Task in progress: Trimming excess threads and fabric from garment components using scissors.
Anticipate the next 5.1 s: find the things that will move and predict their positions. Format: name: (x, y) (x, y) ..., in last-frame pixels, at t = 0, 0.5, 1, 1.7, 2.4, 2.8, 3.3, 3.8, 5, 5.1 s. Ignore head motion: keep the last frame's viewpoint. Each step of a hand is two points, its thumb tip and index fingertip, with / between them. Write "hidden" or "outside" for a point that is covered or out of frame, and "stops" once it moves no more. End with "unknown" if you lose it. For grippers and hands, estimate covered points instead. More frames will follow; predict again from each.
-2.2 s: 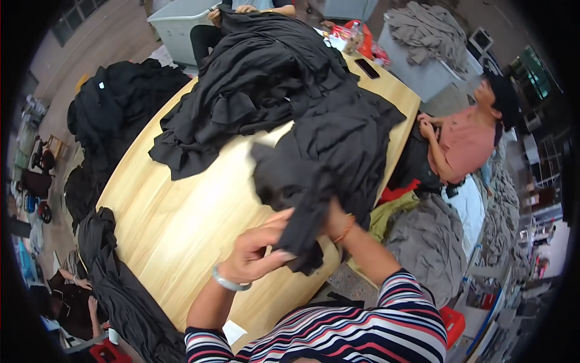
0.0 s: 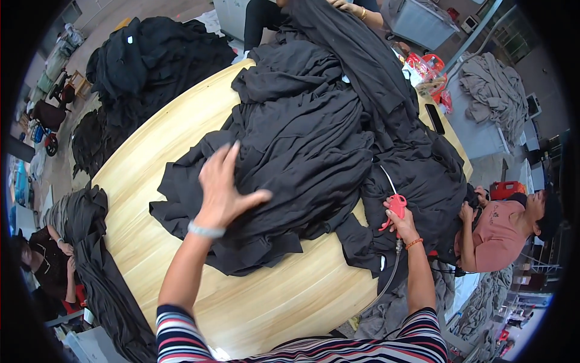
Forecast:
red air blow gun: (396, 205) (395, 206) (392, 211) (393, 212) (394, 207) (408, 214) (310, 231) (262, 313) (331, 261) (338, 260)
bunch of black garments: (276, 181) (283, 207) (298, 208) (298, 208) (298, 208) (301, 265) (278, 305) (227, 308) (260, 316) (241, 320)
black buttoned garment: hidden hidden (279, 80) (284, 127) (304, 130) (285, 185) (260, 234) (212, 247) (238, 267) (236, 269)
left hand: (267, 201)/(237, 150) (293, 222)/(290, 210) (252, 111)/(253, 90) (257, 106)/(239, 94) (263, 146)/(261, 136) (252, 219)/(251, 213) (233, 280)/(231, 275) (171, 286)/(169, 280) (295, 276)/(290, 252) (271, 261)/(257, 240)
right hand: (388, 211)/(388, 200) (388, 213)/(387, 202) (384, 217)/(382, 206) (386, 218)/(384, 207) (387, 214)/(386, 204) (398, 219)/(399, 219) (308, 245)/(320, 235) (267, 321)/(271, 316) (326, 269)/(331, 266) (332, 268)/(337, 264)

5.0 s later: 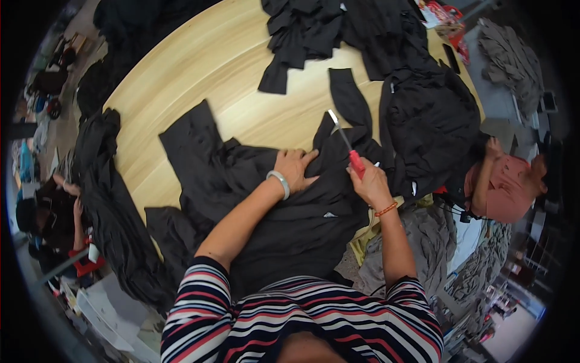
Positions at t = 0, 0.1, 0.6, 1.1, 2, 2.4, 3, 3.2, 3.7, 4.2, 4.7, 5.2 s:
red air blow gun: (356, 161) (363, 161) (317, 203) (269, 242) (349, 255) (321, 312) (302, 316) (303, 314) (310, 309) (309, 302) (314, 306) (307, 314)
bunch of black garments: (276, 227) (242, 249) stops
black buttoned garment: (258, 172) (257, 172) (250, 175) (230, 236) (261, 227) (259, 220) (257, 222) (256, 221) (258, 226) (256, 212) (254, 217) (248, 223)
left hand: (318, 177)/(314, 152) (295, 158)/(282, 136) (194, 205)/(193, 206) (228, 300)/(221, 298) (276, 289)/(263, 276) (249, 261)/(253, 259) (236, 255)/(243, 251) (237, 254)/(244, 250) (242, 267)/(255, 266) (248, 256)/(252, 254) (245, 258)/(247, 259) (252, 279)/(252, 280)
right hand: (351, 168)/(356, 167) (357, 168)/(361, 167) (317, 209)/(315, 199) (278, 243)/(267, 239) (346, 260)/(348, 246) (320, 317)/(322, 305) (304, 323)/(312, 316) (305, 322)/(312, 314) (308, 312)/(308, 302) (310, 310)/(313, 297) (314, 315)/(315, 301) (307, 321)/(309, 314)

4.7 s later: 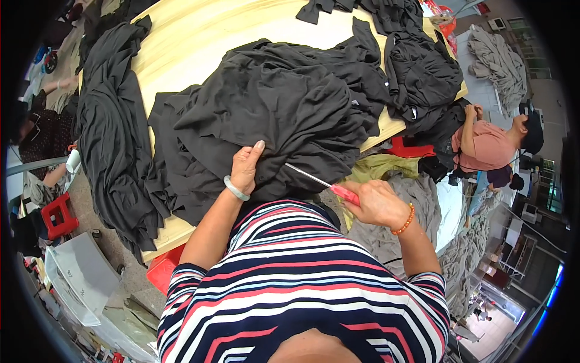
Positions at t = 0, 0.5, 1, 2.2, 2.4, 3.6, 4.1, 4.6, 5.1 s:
red air blow gun: (343, 193) (336, 206) (341, 184) (328, 162) (321, 81) (295, 73) (318, 65) (347, 66) (320, 105)
black buttoned garment: (276, 111) (271, 111) (276, 107) (258, 46) outside hidden (114, 116) stops
black buttoned garment: hidden hidden hidden hidden hidden (246, 70) (278, 64) (252, 55) (248, 72)
left hand: (265, 143)/(266, 147) (272, 167)/(270, 168) (202, 136)/(195, 128) (186, 41)/(203, 14) outside unknown
right hand: (345, 204)/(344, 189) (336, 216)/(337, 208) (339, 190)/(335, 177) (326, 170)/(323, 158) (317, 89)/(330, 80) (295, 84)/(285, 62) (321, 74)/(319, 58) (344, 73)/(343, 66) (318, 114)/(319, 102)

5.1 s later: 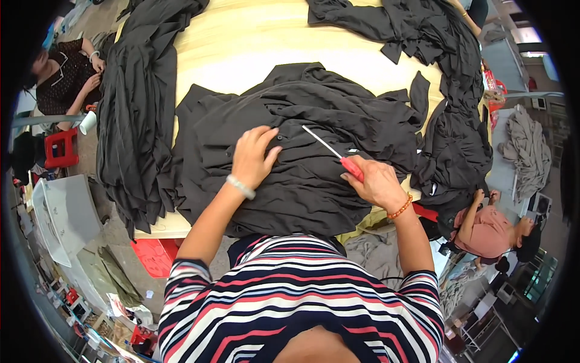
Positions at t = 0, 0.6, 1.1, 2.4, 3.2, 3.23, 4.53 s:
red air blow gun: (351, 168) (287, 189) (326, 183) (335, 169) (320, 157) (325, 160) (338, 170)
left hand: (272, 148)/(270, 134) (242, 155)/(237, 150) (268, 146)/(265, 135) (257, 121)/(256, 123) (256, 122)/(260, 127) (255, 122)/(260, 127) (227, 115)/(223, 106)
right hand: (346, 176)/(351, 164) (292, 199)/(302, 189) (324, 192)/(330, 181) (335, 176)/(336, 163) (316, 167)/(325, 157) (324, 171)/(332, 161) (336, 181)/(338, 167)

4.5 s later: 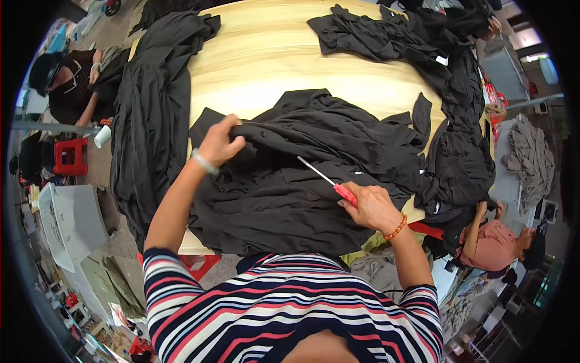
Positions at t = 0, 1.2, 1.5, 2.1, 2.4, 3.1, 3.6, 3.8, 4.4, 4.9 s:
red air blow gun: (343, 192) (342, 165) (357, 168) (359, 164) (360, 167) (360, 171) (353, 172) (341, 171) (339, 174) (316, 178)
black buttoned garment: (313, 141) (80, 229) (130, 147) (151, 123) stops
right hand: (342, 203)/(344, 190) (337, 171)/(338, 157) (348, 176)/(351, 161) (354, 172)/(356, 159) (354, 174)/(356, 161) (353, 176)/(357, 164) (348, 180)/(352, 167) (340, 179)/(343, 168) (333, 184)/(337, 169) (313, 190)/(316, 173)

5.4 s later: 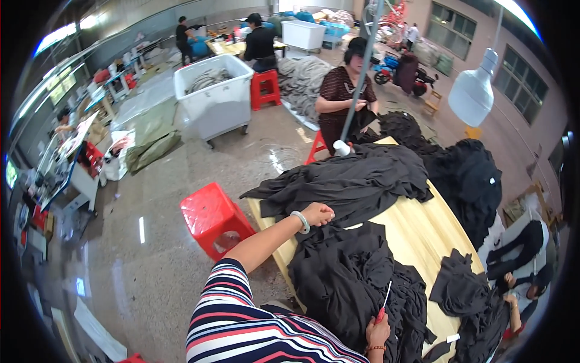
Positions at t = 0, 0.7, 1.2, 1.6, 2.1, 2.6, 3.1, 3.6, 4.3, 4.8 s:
red air blow gun: (381, 315) (380, 306) (370, 307) (366, 300) (375, 327) (376, 348) (381, 344) (392, 333) (387, 337) (384, 337)
black buttoned garment: (406, 304) (406, 304) (406, 304) (406, 304) (406, 304) (406, 304) (406, 308) (406, 302) (406, 304) (421, 307)
left hand: (332, 215)/(332, 216) (255, 263)/(256, 264) (294, 245)/(294, 245) (323, 238)/(321, 239) (364, 270)/(366, 269) (381, 285)/(389, 279) (386, 282)/(389, 273) (386, 291)/(391, 282) (379, 300)/(380, 297) (403, 281)/(403, 282)
right hand: (373, 318)/(381, 313) (374, 311)/(381, 305) (367, 311)/(372, 311) (362, 309)/(366, 308) (372, 327)/(379, 325) (372, 348)/(382, 345) (377, 343)/(387, 340) (388, 334)/(395, 331) (384, 341)/(389, 338) (383, 342)/(386, 340)

